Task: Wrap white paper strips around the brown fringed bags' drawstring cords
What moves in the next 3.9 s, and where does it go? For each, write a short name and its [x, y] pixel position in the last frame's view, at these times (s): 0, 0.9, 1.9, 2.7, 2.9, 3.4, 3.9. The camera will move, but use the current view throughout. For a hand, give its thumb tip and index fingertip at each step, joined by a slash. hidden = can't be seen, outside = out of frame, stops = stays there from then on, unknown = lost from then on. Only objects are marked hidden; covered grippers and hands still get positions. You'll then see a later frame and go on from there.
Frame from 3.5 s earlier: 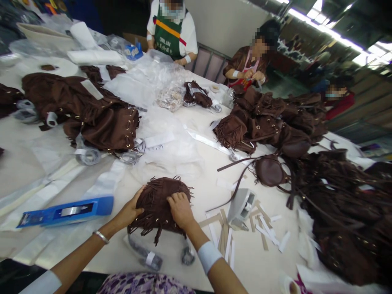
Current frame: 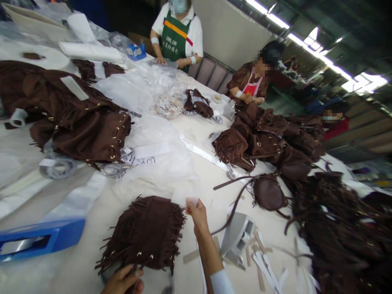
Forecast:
white paper strip: [186, 199] [143, 286] [140, 277] [138, 282] [140, 278] [133, 281] [130, 284]
left hand: [145, 263]/[142, 271] [135, 288]/outside [136, 280]/[137, 279] [134, 283]/[135, 288] [137, 282]/[137, 283] [135, 282]/[133, 280] unknown
right hand: [190, 198]/[188, 201] outside/[142, 285] [141, 286]/[140, 274] [141, 289]/[136, 280] [141, 286]/[142, 276] [147, 281]/[143, 285] [136, 280]/[142, 281]

